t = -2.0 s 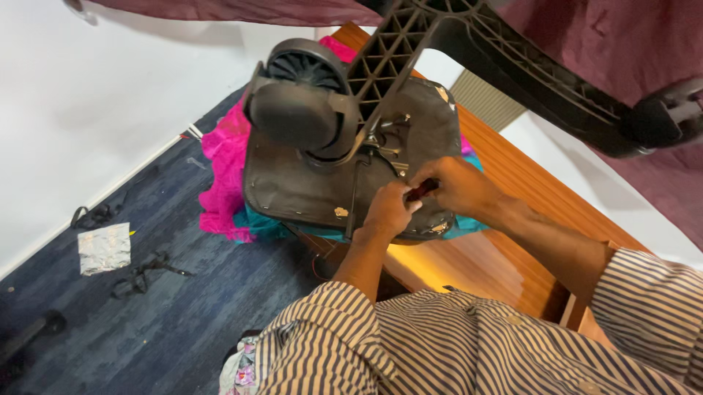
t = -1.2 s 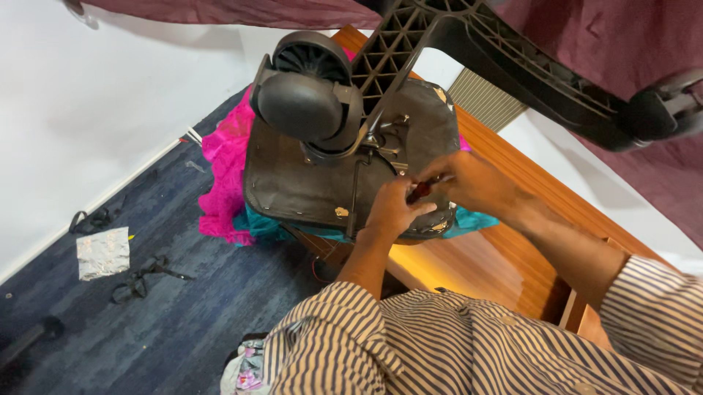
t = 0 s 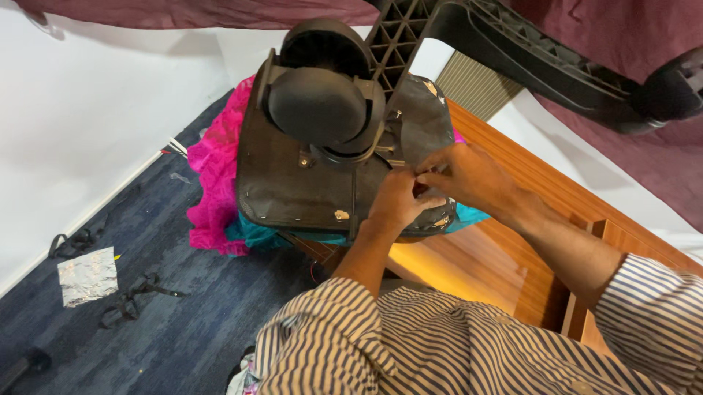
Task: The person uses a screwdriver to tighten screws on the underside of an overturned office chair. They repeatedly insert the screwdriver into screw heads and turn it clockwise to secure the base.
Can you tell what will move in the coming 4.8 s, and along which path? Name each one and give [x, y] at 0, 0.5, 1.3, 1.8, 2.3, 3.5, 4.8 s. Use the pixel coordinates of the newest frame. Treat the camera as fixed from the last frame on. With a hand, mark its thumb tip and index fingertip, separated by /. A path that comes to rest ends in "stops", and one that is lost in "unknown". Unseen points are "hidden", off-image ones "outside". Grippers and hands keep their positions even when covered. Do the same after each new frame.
right hand: [428, 182]/[422, 171] [429, 184]/[406, 171] [429, 189]/[413, 169] [432, 183]/[432, 172] [428, 190]/[416, 179] [428, 198]/[409, 186] [429, 187]/[423, 172]

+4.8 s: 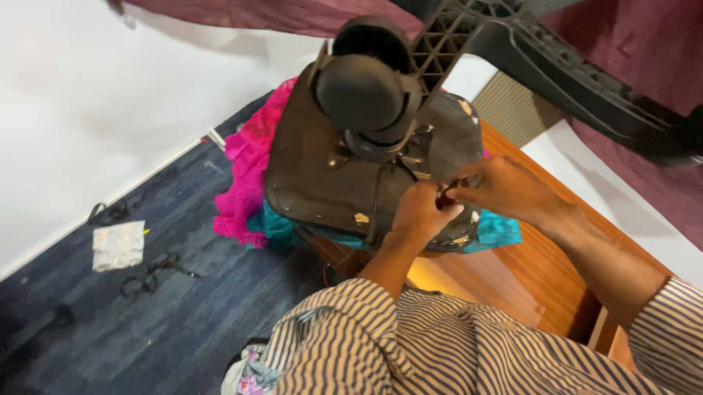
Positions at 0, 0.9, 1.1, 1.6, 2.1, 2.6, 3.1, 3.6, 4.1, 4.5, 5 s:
left hand: [457, 208]/[447, 199] [439, 204]/[422, 213] [433, 205]/[422, 208] [438, 206]/[425, 206] [435, 212]/[427, 209] [432, 210]/[423, 207] [432, 212]/[422, 207] [430, 211]/[422, 205] [429, 212]/[421, 206] [437, 212]/[425, 204] [463, 189]/[444, 182]
right hand: [453, 196]/[447, 181] [441, 180]/[445, 203] [445, 203]/[434, 174] [448, 175]/[479, 196] [463, 194]/[452, 184] [465, 202]/[452, 188] [465, 193]/[450, 182] [469, 217]/[442, 204] [452, 202]/[441, 178] [459, 201]/[459, 188] [459, 183]/[457, 183]

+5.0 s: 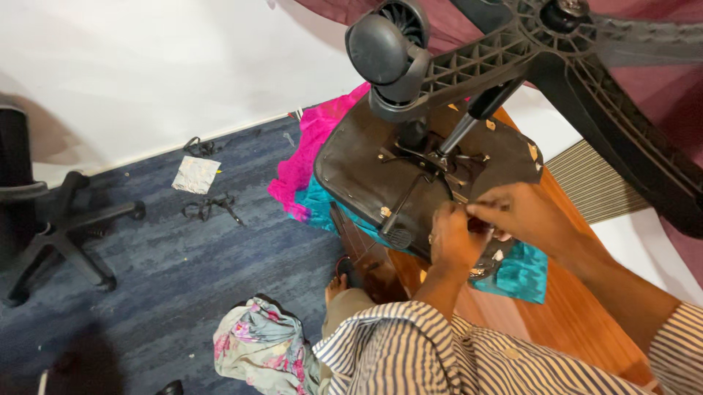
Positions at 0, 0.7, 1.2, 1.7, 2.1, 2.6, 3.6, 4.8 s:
right hand: [477, 212]/[477, 214] [481, 221]/[476, 208] [486, 218]/[491, 216] [479, 225]/[471, 200] [481, 220]/[469, 205] [484, 220]/[491, 215] [479, 221]/[472, 208] [483, 229]/[477, 208]

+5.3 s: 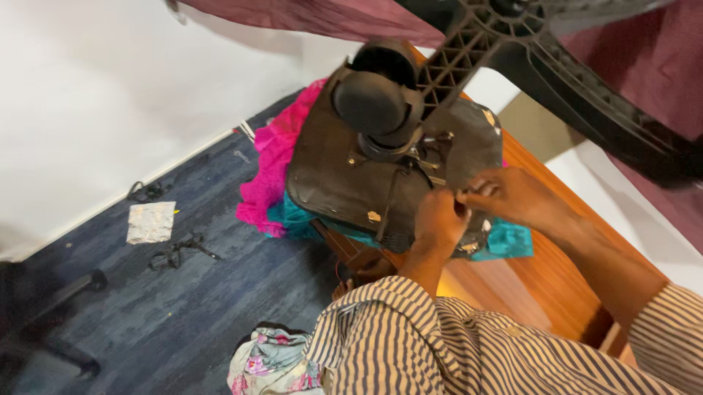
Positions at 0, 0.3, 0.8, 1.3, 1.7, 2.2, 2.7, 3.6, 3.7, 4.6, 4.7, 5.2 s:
red-handled screwdriver: [461, 202] [455, 204] [454, 202] [451, 194] [444, 193] [446, 187] [456, 194] [450, 201] [453, 199] [451, 196] [451, 198] [452, 202]
left hand: [466, 208]/[457, 200] [458, 212]/[454, 203] [463, 205]/[451, 198] [462, 203]/[452, 191] [462, 202]/[439, 188] [461, 196]/[447, 181] [466, 203]/[455, 183] [464, 209]/[447, 193] [464, 208]/[447, 193] [460, 196]/[452, 187] [461, 201]/[453, 191] [457, 212]/[449, 196]
right hand: [467, 201]/[469, 194] [454, 201]/[448, 191] [463, 195]/[470, 191] [460, 200]/[448, 186] [459, 194]/[455, 182] [455, 186]/[446, 170] [467, 200]/[449, 186] [462, 197]/[457, 187] [472, 201]/[450, 194] [457, 193]/[451, 178] [455, 205]/[441, 193] [460, 192]/[469, 191]

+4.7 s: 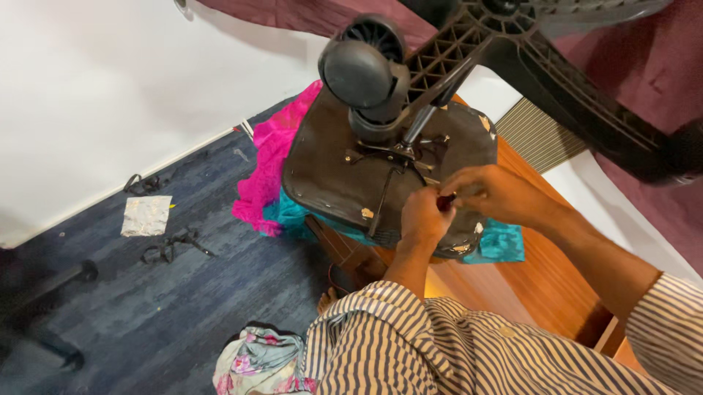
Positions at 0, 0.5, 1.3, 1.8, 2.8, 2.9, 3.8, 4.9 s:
left hand: [456, 205]/[448, 196] [451, 216]/[445, 201] [452, 209]/[445, 202] [449, 212]/[443, 200] [454, 217]/[448, 206] [453, 220]/[446, 207] [448, 206]/[442, 198] [458, 214]/[453, 202]
right hand: [448, 205]/[435, 193] [455, 195]/[464, 196] [438, 191]/[442, 195] [446, 198]/[455, 185] [448, 198]/[454, 198] [448, 195]/[456, 199] [439, 197]/[439, 180] [448, 191]/[450, 185]

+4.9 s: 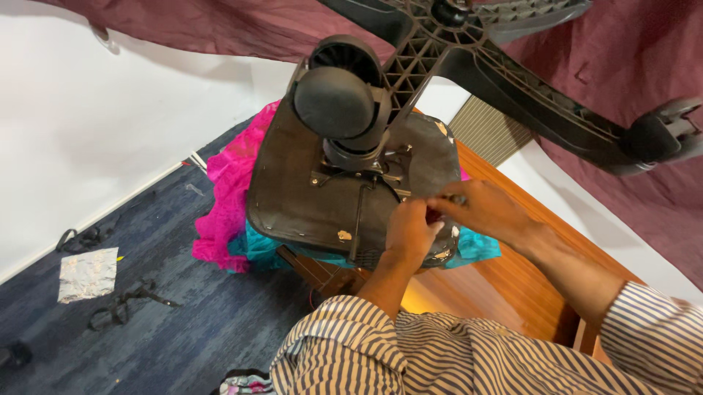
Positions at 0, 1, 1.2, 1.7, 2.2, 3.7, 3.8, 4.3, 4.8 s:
right hand: [433, 205]/[433, 199] [437, 211]/[440, 203] [434, 215]/[421, 197] [433, 209]/[442, 207] [442, 219]/[424, 197] [431, 210]/[415, 197] [430, 216]/[424, 199] [435, 209]/[437, 201] [430, 214]/[419, 202]

